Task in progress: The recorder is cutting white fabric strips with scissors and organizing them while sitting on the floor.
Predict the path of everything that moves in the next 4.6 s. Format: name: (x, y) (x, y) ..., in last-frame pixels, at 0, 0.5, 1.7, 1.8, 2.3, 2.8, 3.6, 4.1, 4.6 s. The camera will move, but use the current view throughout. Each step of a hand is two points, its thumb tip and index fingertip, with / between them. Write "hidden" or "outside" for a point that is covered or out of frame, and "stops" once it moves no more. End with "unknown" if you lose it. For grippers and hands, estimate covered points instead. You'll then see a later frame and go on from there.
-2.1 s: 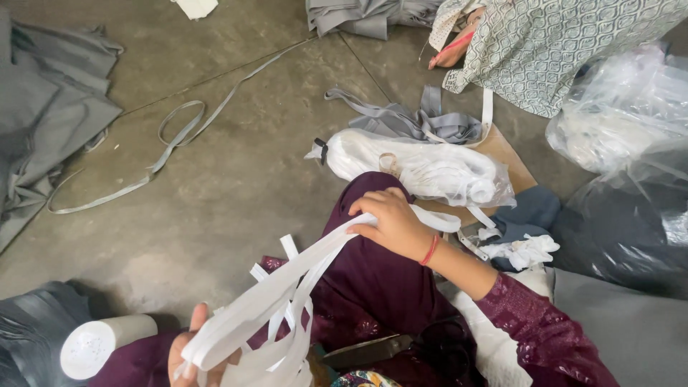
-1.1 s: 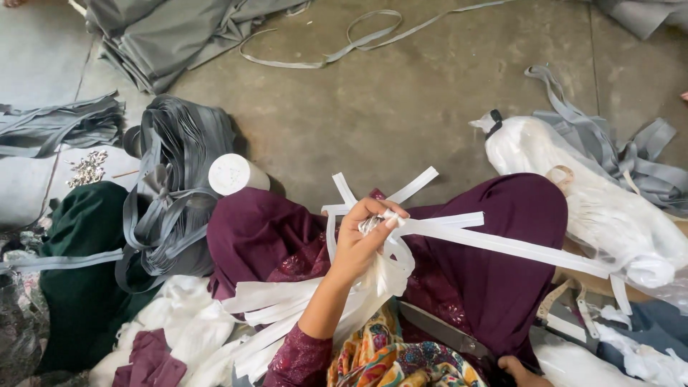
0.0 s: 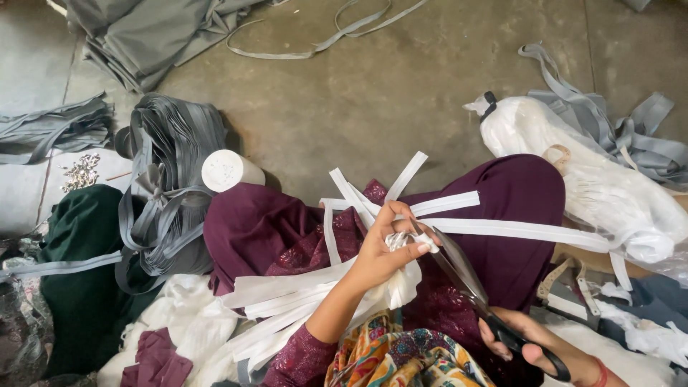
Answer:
bunch of white fabric strips: (396, 282) (394, 292) (369, 266) (370, 264) (366, 288) (317, 293) (328, 279) (310, 285) (286, 267)
large black-handled scissors: (482, 306) (477, 300) (481, 317) stops
long white fabric tape: (516, 229) (513, 226) (497, 227) (499, 225) (511, 223) (510, 232) (403, 244) (396, 245) (372, 249)
left hand: (425, 247)/(414, 226) (431, 263)/(433, 248) (386, 205)/(387, 194) (390, 209)/(391, 198) (388, 238)/(392, 230) (408, 265)/(421, 256) (287, 217)/(275, 213) (248, 220)/(237, 219) (210, 225)/(218, 224)
right hand: (536, 345)/(488, 341) (534, 331)/(485, 331) (513, 358)/(511, 331) (494, 332)/(496, 312) (399, 253)/(399, 236) (402, 259)/(402, 238) (480, 282)/(462, 251) (531, 272)/(513, 263) (536, 259)/(527, 266)

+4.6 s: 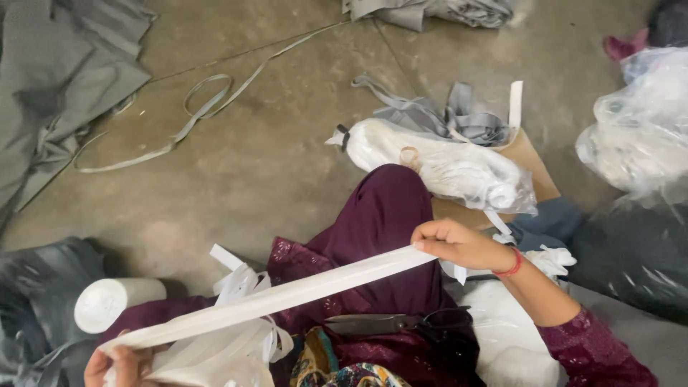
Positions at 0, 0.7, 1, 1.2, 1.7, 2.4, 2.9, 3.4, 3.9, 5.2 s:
bunch of white fabric strips: (220, 349) (215, 346) (213, 348) (211, 349) (211, 348) (210, 339) (216, 334) (211, 334) (205, 335) (300, 362)
long white fabric tape: (290, 295) (289, 289) (287, 288) (286, 287) (286, 285) (285, 283) (290, 286) (294, 282) (394, 202) (401, 233)
left hand: (112, 345)/(123, 339) (90, 341)/(98, 340) (80, 342)/(98, 336) (79, 340)/(101, 333) (91, 348)/(103, 343) (89, 330)/(95, 325) (86, 345)/(89, 338) unknown
right hand: (419, 245)/(417, 253) (458, 238)/(450, 238) (458, 231)/(459, 232) (457, 230)/(460, 229) (460, 229)/(458, 226) (457, 231)/(455, 228) (455, 231)/(455, 229) (454, 230)/(455, 228) (475, 212)/(473, 214) (351, 295)/(351, 288)

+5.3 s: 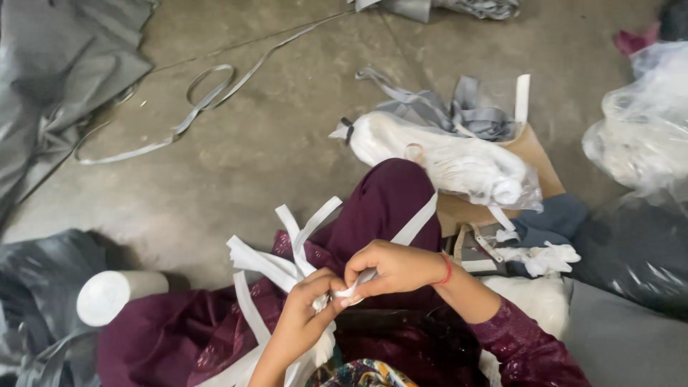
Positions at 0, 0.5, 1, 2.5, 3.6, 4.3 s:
bunch of white fabric strips: (314, 349) (328, 336) (270, 349) (297, 323) (309, 339) (302, 347)
long white fabric tape: (414, 226) (417, 225) (332, 247) (367, 217) (372, 217) (373, 219)
left hand: (346, 302)/(344, 292) (336, 305)/(336, 301) (211, 317)/(214, 311) (307, 266)/(302, 267) (342, 291)/(340, 282) (332, 286)/(330, 278)
right hand: (356, 295)/(354, 288) (356, 293)/(355, 282) (387, 238)/(395, 223) (460, 337)/(429, 324) (442, 332)/(422, 339) (425, 340)/(433, 342)

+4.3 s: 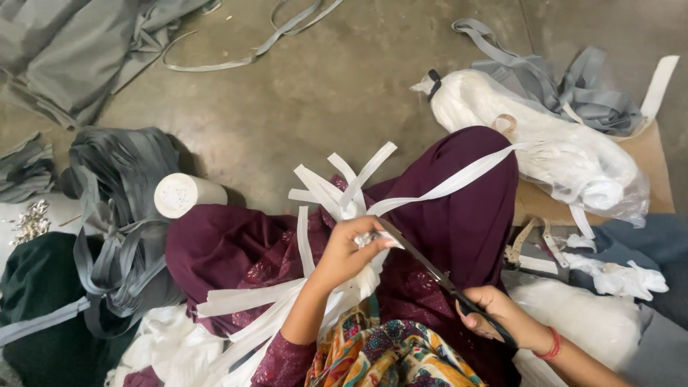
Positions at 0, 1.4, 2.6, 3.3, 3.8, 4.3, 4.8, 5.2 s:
bunch of white fabric strips: (349, 290) (352, 274) (359, 267) (267, 275) (255, 271) (271, 271) stops
large black-handled scissors: (449, 288) (564, 330) stops
long white fabric tape: (451, 185) (466, 191) (465, 186) (353, 250) (361, 228) (368, 220) (364, 223) (363, 225)
left hand: (390, 242)/(390, 234) (359, 254)/(358, 250) (369, 257)/(365, 253) (191, 247)/(188, 244) (163, 250)/(167, 247) (182, 244)/(188, 250) stops
right hand: (468, 320)/(474, 324) (369, 257)/(377, 253) (371, 263)/(373, 250) (471, 277)/(488, 271) (555, 225)/(552, 221) (558, 200)/(568, 201) (543, 199)/(543, 186) (537, 205)/(541, 200)

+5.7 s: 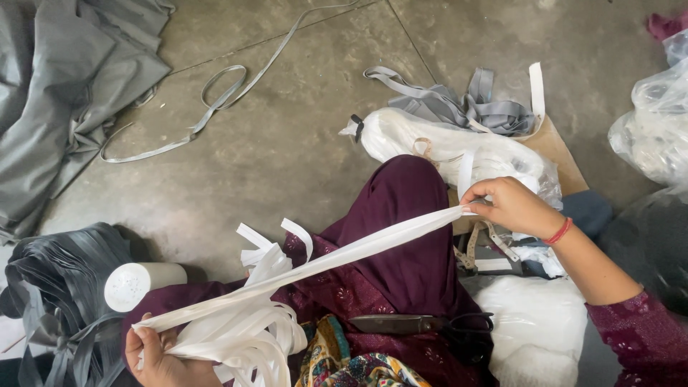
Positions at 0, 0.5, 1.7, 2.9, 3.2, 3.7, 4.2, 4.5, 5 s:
bunch of white fabric strips: (242, 335) (230, 345) (296, 308) (345, 286) (346, 285) (348, 287) (350, 293) (353, 293) (344, 296)
large black-handled scissors: (424, 324) (424, 324) (424, 324) (433, 329) (448, 329) (461, 314) (440, 294) (436, 288) (436, 287)
long white fabric tape: (317, 264) (323, 259) (438, 208) (402, 199) (403, 201) (405, 200) (415, 206) stops
left hand: (139, 329)/(142, 328) (107, 349)/(108, 346) (389, 259)/(383, 246) (370, 220)/(362, 223) (374, 223)/(372, 225) (381, 226)/(376, 227) (395, 244)/(394, 228) (400, 250)/(404, 244) (392, 253)/(395, 238)
right hand: (468, 210)/(465, 206) (469, 216)/(467, 210) (401, 259)/(399, 248) (474, 356)/(465, 334) (470, 357)/(471, 347) (494, 345)/(473, 348) (473, 319)/(449, 323) (475, 316)/(447, 320) (478, 314)/(460, 320)

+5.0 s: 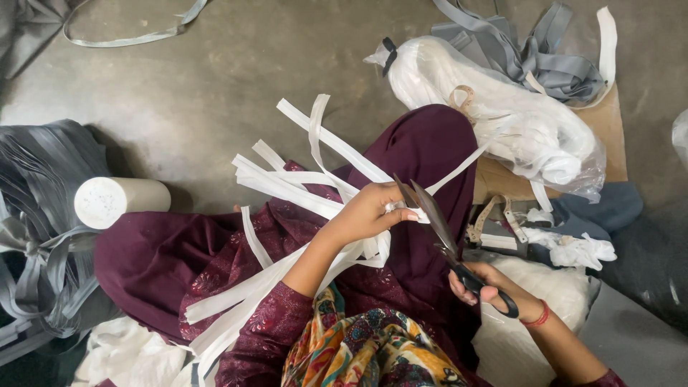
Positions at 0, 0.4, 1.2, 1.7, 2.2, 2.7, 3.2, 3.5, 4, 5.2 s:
bunch of white fabric strips: (355, 253) (355, 252) (358, 253) (359, 254) (342, 244) (292, 249) (229, 290) (237, 348) (231, 176) (289, 85)
large black-handled scissors: (451, 258) (448, 258) (437, 251) (437, 252) (435, 292) (418, 290) stops
long white fabric tape: (457, 171) (455, 170) (460, 171) (457, 176) (428, 175) (415, 172) (507, 215) hidden hidden hidden
left hand: (414, 217)/(421, 202) (414, 215)/(421, 201) (416, 218)/(420, 208) (415, 216)/(416, 208) (375, 174)/(383, 164) (280, 178)/(288, 183) (227, 217)/(219, 203) (343, 258)/(331, 209) (462, 107)/(450, 65) (322, 127)/(292, 73)
right hand: (494, 293)/(466, 293) (468, 290)/(465, 295) (480, 278)/(444, 290) (453, 278)/(451, 293) (459, 326)/(463, 315) (414, 205)/(413, 171) (501, 213)/(516, 184) (381, 284)/(369, 172) (273, 169)/(272, 103) outside

